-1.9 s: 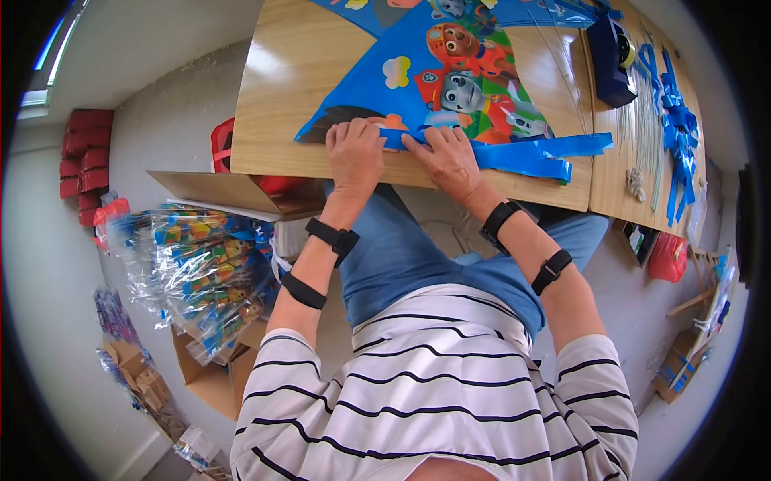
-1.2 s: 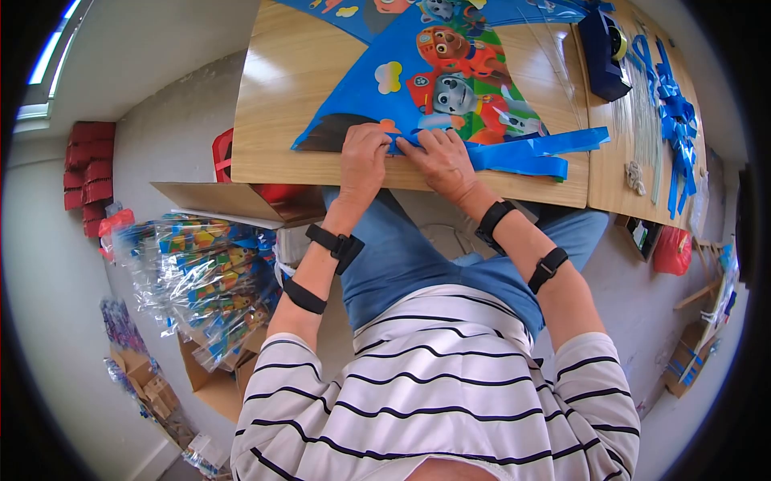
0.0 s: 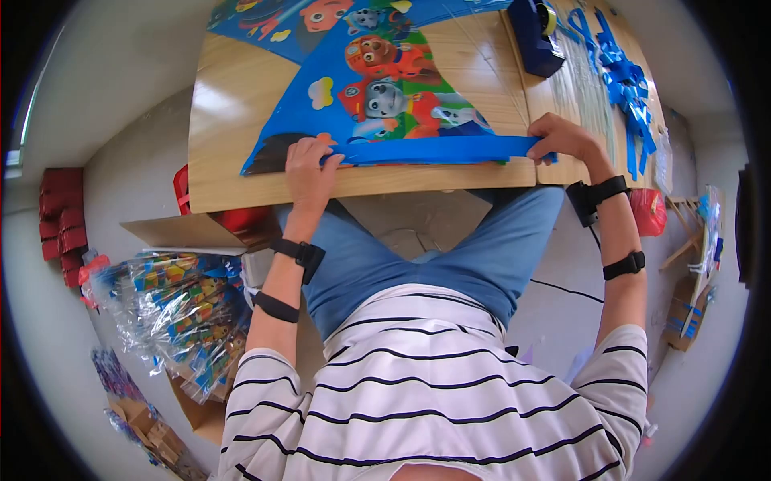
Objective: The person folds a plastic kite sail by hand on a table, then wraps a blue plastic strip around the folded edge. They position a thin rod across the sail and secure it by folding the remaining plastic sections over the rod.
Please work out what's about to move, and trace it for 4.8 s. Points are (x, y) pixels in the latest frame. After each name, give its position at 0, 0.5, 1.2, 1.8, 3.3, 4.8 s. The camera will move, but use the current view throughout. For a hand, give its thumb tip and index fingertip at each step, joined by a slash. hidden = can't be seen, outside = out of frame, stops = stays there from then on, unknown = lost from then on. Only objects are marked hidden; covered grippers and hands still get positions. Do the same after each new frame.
long blue plastic strip: (434, 149) (467, 152) (472, 154) (461, 157) (451, 149) (373, 151)
right hand: (530, 156)/(534, 155) (577, 153)/(579, 153) (589, 156)/(591, 161) (564, 176)/(572, 166) (561, 143)/(567, 146) (364, 128)/(381, 148)

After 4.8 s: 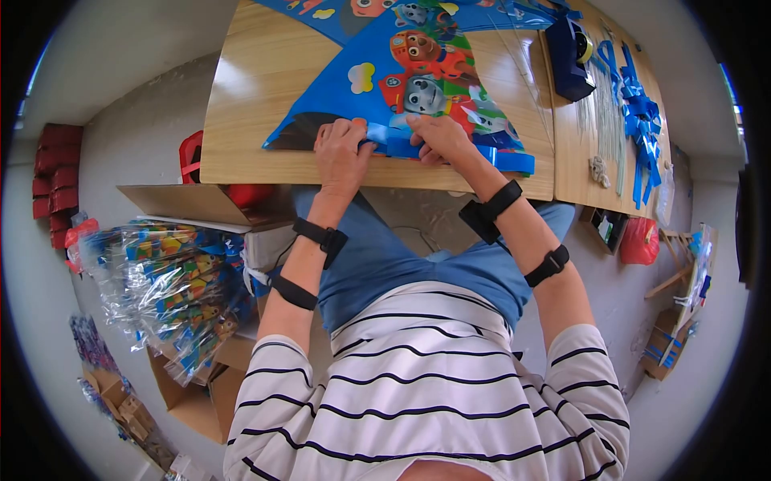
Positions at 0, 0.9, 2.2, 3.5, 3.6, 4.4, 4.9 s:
long blue plastic strip: (410, 144) (405, 145) (404, 146) (410, 145) (411, 146) (437, 149) (438, 149)
left hand: (372, 143)/(365, 135) (370, 136)/(364, 132) (362, 139)/(364, 135) (389, 143)/(367, 144) stops
right hand: (405, 120)/(416, 143) (408, 152)/(411, 146) (409, 150)/(415, 140) (406, 142)/(418, 136) (411, 144)/(421, 135) (482, 168)/(490, 135) (476, 165)/(483, 131)

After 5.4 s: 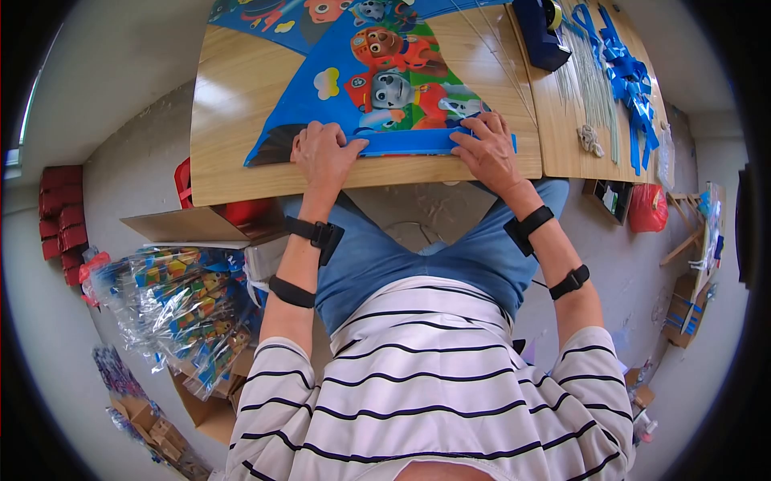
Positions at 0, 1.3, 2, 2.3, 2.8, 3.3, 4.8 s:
left hand: (362, 145)/(340, 148) (362, 145)/(340, 148) (363, 144)/(340, 147) (364, 142)/(343, 143) (367, 148)/(369, 144) (362, 158)/(368, 146) (365, 125)/(365, 121)
right hand: (457, 152)/(456, 136) (465, 150)/(462, 145) (468, 157)/(461, 143) (465, 159)/(457, 144) (466, 160)/(457, 141) (463, 158)/(457, 140) (463, 131)/(455, 124)

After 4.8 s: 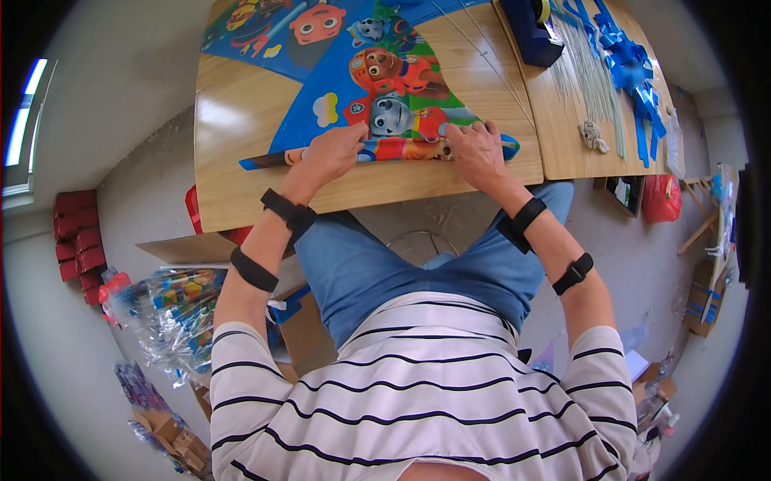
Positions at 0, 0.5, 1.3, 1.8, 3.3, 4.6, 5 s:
right hand: (459, 143)/(451, 136) (458, 144)/(449, 137) (451, 139)/(454, 134) (444, 145)/(450, 122) (406, 187)/(409, 136) (415, 185)/(421, 134) (456, 175)/(475, 126)

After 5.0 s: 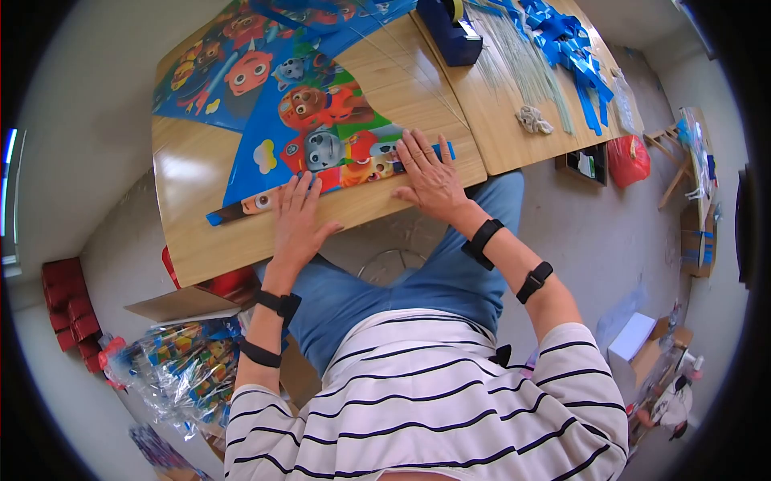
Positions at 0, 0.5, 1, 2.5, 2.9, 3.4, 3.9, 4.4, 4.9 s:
blue cartoon-printed kite sail: (298, 114) (304, 104) (304, 104) (284, 124) (280, 126) (289, 120) (290, 121) (288, 123) (291, 112)
thin pale rod: hidden hidden (552, 89) (317, 157) (312, 177) (326, 176) (327, 178) (322, 180) (330, 173)
right hand: (393, 194)/(401, 142) (505, 122)/(520, 104) (570, 115)/(567, 115) (385, 154)/(378, 149) (363, 165)/(356, 160) (377, 162)/(372, 161) (390, 162)/(383, 162) (395, 161)/(388, 159) (476, 30)/(480, 29)

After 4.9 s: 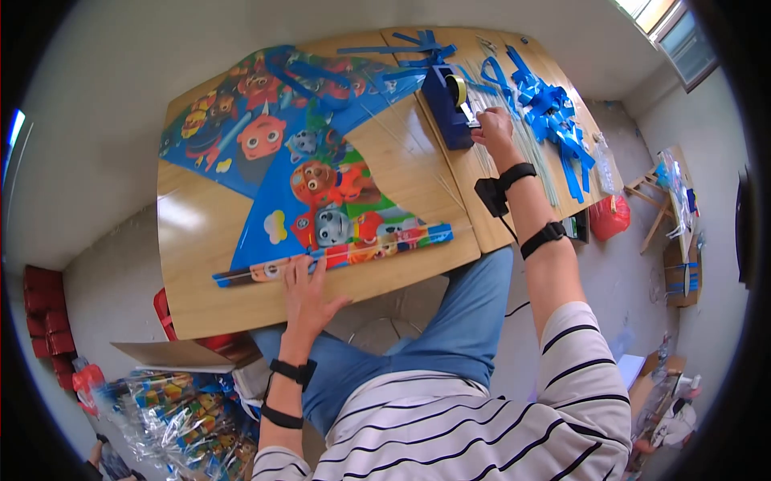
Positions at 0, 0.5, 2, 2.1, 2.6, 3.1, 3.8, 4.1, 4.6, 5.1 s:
thin pale rod: (340, 250) (344, 250) (326, 257) (325, 256) (320, 255) (323, 258) (325, 257) stops
piece of clear tape: (470, 118) (476, 144) (437, 168) (376, 207) (340, 248) hidden hidden hidden hidden hidden
left hand: (346, 300)/(323, 259) (346, 300)/(323, 260) (343, 298)/(319, 259) (344, 297)/(317, 258) (343, 297)/(320, 257) (344, 298)/(325, 259) (339, 295)/(323, 257) (271, 210)/(254, 196) (265, 198)/(259, 195) (266, 199)/(261, 195)
right hand: (475, 116)/(479, 114) (480, 137)/(476, 139) (437, 168)/(439, 173) (383, 207)/(384, 209) (340, 248)/(348, 248) (376, 229)/(379, 227) (343, 291)/(334, 256) stops

